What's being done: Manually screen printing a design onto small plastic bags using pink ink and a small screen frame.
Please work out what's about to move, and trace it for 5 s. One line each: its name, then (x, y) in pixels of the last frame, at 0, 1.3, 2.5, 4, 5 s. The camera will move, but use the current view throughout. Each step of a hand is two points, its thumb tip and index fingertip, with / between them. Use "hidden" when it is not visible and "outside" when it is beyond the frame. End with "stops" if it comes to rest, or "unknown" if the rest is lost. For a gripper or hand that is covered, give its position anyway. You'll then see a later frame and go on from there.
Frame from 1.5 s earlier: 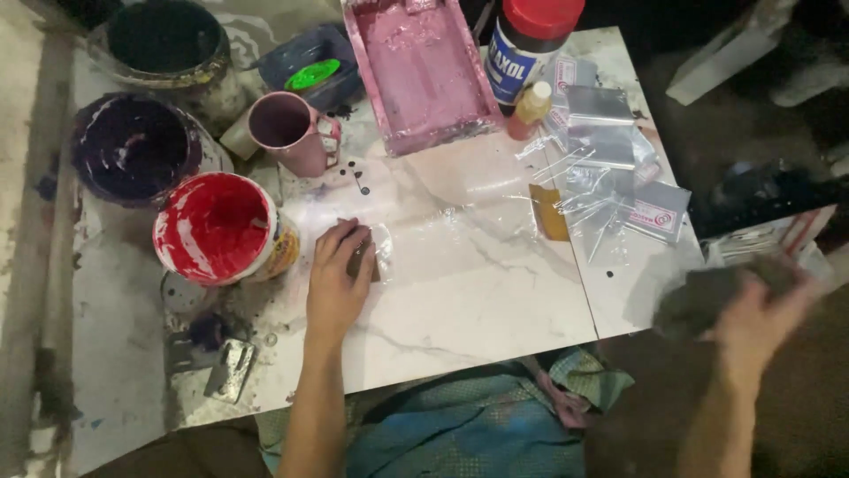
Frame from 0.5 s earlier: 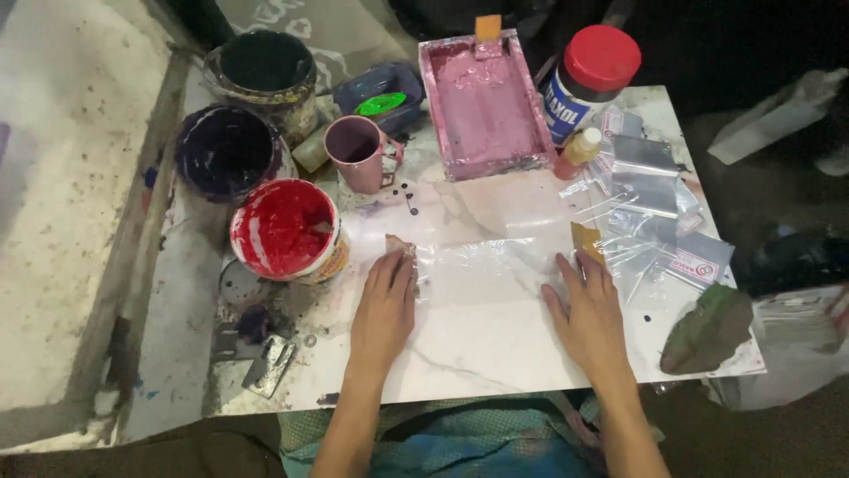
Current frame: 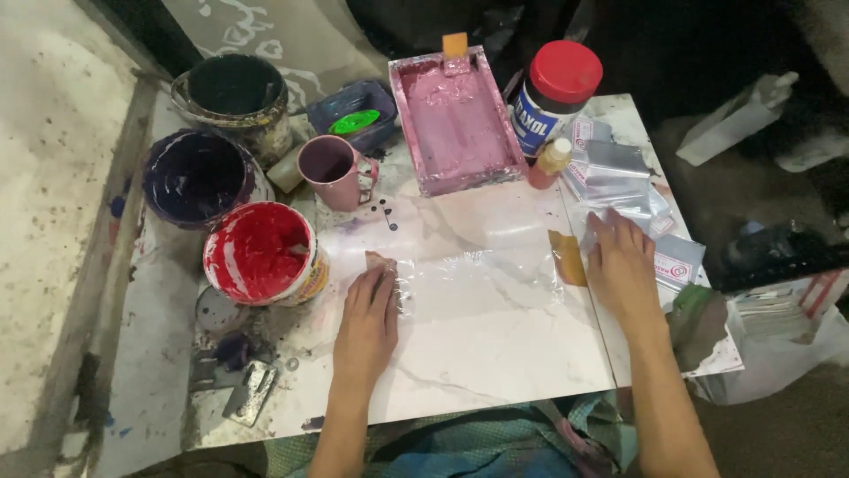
pink inked screen frame: (456, 122) (456, 122) (452, 265) (427, 292) (387, 297)
small orange squeegee: (455, 53) (455, 53) (452, 184) (430, 224) (394, 232)
left hand: (393, 298)/(393, 274) (383, 296)/(385, 278) (357, 346)/(365, 312) (415, 377)/(393, 326) (375, 378)/(352, 330)
right hand: (592, 246)/(587, 223) (554, 133)/(548, 156) (537, 309)/(525, 340) (503, 335)/(496, 361) (449, 348)/(458, 339)

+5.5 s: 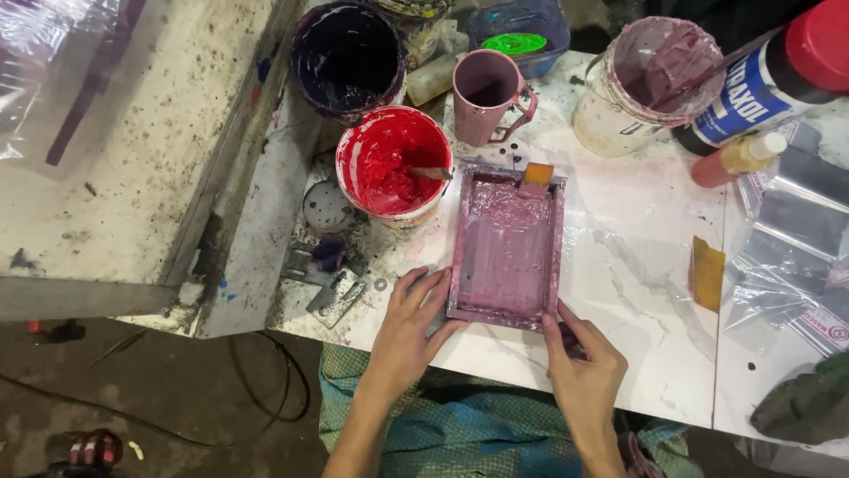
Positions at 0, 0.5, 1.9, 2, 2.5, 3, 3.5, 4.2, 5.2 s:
small orange squeegee: (536, 181) (535, 182) (510, 268) (518, 253) (514, 278) (517, 293) (510, 286) (513, 264) (512, 259)
left hand: (464, 324)/(453, 275) (473, 327)/(453, 263) (519, 328)/(453, 244) stops
right hand: (547, 320)/(558, 302) (547, 319)/(559, 301) (527, 269)/(509, 256) (527, 254)/(511, 242) (529, 282)/(514, 259) (528, 288)/(514, 275) (519, 288)/(505, 275) (514, 271)/(503, 262) (517, 268)/(507, 256)

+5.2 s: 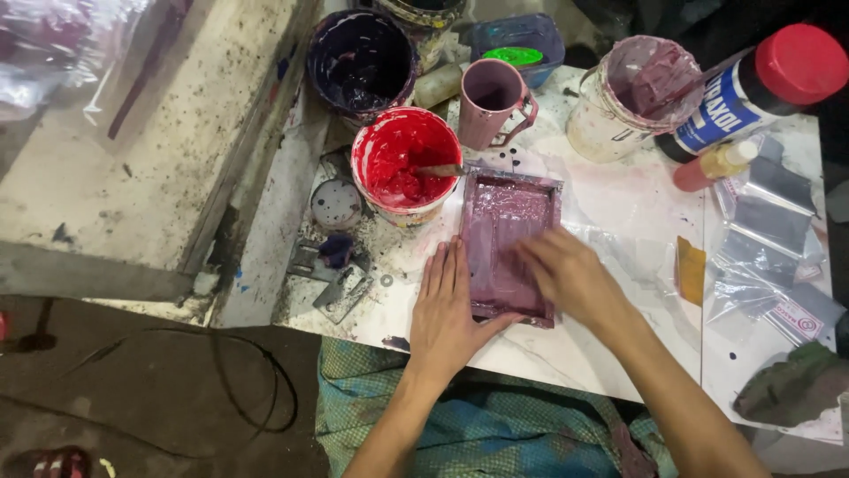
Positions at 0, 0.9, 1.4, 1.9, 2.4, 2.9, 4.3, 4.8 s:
pink inked screen frame: (511, 247) (510, 248) (510, 248) (513, 245) (514, 246) (515, 244) (584, 254) (556, 256)
small orange squeegee: (515, 255) (523, 218) (531, 210) (541, 187) (539, 182) (539, 182) (593, 185) (571, 187)
left hand: (524, 321)/(462, 241) (525, 320)/(463, 241) (524, 321)/(462, 243) (525, 321)/(463, 242) (524, 326)/(461, 242) (494, 323)/(484, 302) (556, 331)/(543, 314) (540, 333)/(529, 289)
right hand: (520, 263)/(510, 252) (515, 222)/(512, 211) (527, 214)/(524, 204) (548, 194)/(542, 187) (574, 185)/(575, 150) (612, 211)/(601, 182) (641, 280)/(630, 253) (604, 290)/(602, 265)

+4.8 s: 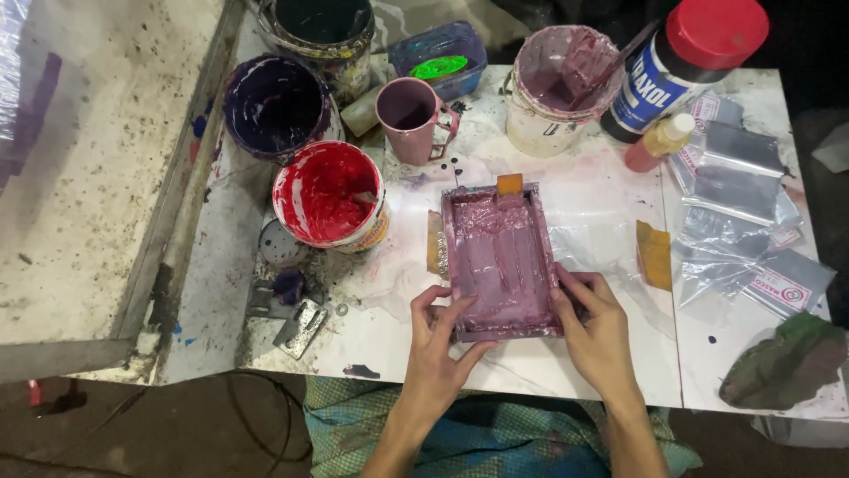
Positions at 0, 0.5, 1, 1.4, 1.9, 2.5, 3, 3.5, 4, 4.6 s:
small orange squeegee: (509, 190) (515, 192) (513, 193) (512, 191) (499, 222) (496, 223) (519, 284) (521, 309) (507, 282) (509, 292)
left hand: (493, 344)/(475, 301) (489, 344)/(474, 299) (503, 352)/(472, 286) (525, 345)/(453, 270) (525, 341)/(453, 269) (522, 342)/(452, 269) (522, 344)/(454, 270) stops
right hand: (555, 291)/(554, 264) (551, 301)/(557, 271) (551, 294)/(561, 262) (515, 199)/(512, 165) (510, 237)/(500, 222) (508, 246)/(498, 226) (526, 295)/(504, 280) (526, 305)/(512, 296) (519, 297)/(503, 285) (518, 295)/(501, 286)

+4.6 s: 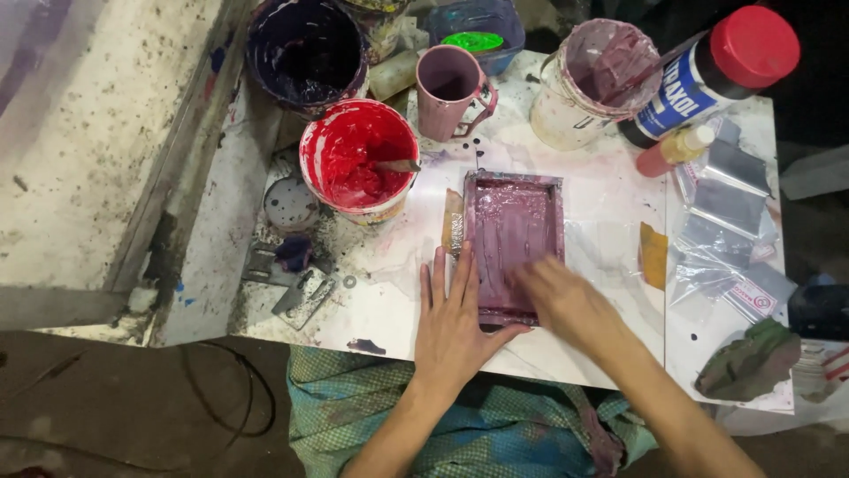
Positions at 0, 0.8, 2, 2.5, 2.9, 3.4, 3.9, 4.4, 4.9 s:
small orange squeegee: (520, 279) (514, 248) (531, 207) (527, 212) (557, 206) (537, 296) (524, 217) (529, 264) (511, 231)
right hand: (530, 282)/(513, 272) (522, 254)/(511, 247) (535, 207)/(534, 193) (532, 210)/(531, 194) (551, 217)/(545, 208) (547, 299)/(529, 288) (532, 228)/(521, 219) (534, 279)/(517, 265) (510, 243)/(500, 232)

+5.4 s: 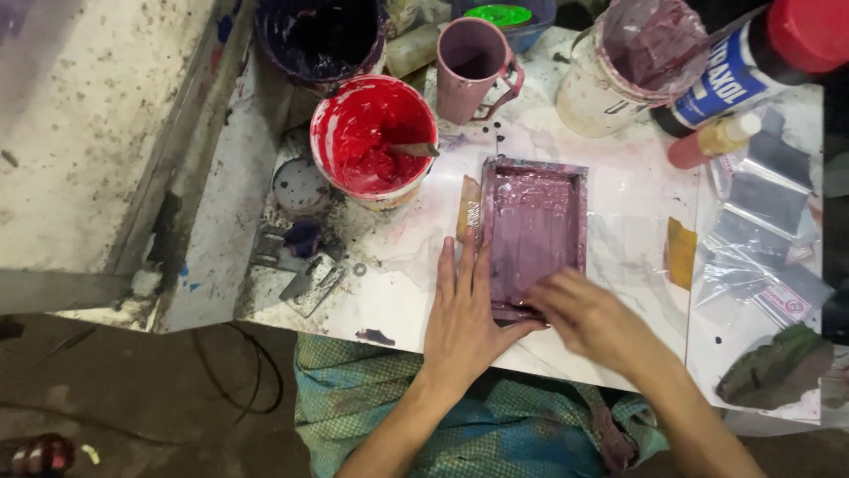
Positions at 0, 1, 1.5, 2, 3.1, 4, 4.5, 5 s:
pink inked screen frame: (535, 242) (535, 243) (535, 244) (536, 244) (542, 241) (588, 232) (623, 249) (643, 237)
small orange squeegee: (528, 303) (557, 209) (537, 199) (567, 188) (565, 171) (573, 150) (615, 173) (639, 164)
left hand: (542, 330)/(488, 240) (548, 334)/(487, 241) (549, 335)/(488, 241) (549, 335)/(487, 242) (529, 322)/(511, 308) (558, 310)/(533, 284) (528, 269)/(520, 218) (463, 245)/(464, 211)
right hand: (541, 309)/(522, 294) (571, 208)/(569, 188) (545, 212)/(537, 194) (585, 187)/(575, 163) (647, 193)/(628, 158) (731, 277)/(668, 227) (695, 287)/(691, 268) (713, 278)/(708, 256)

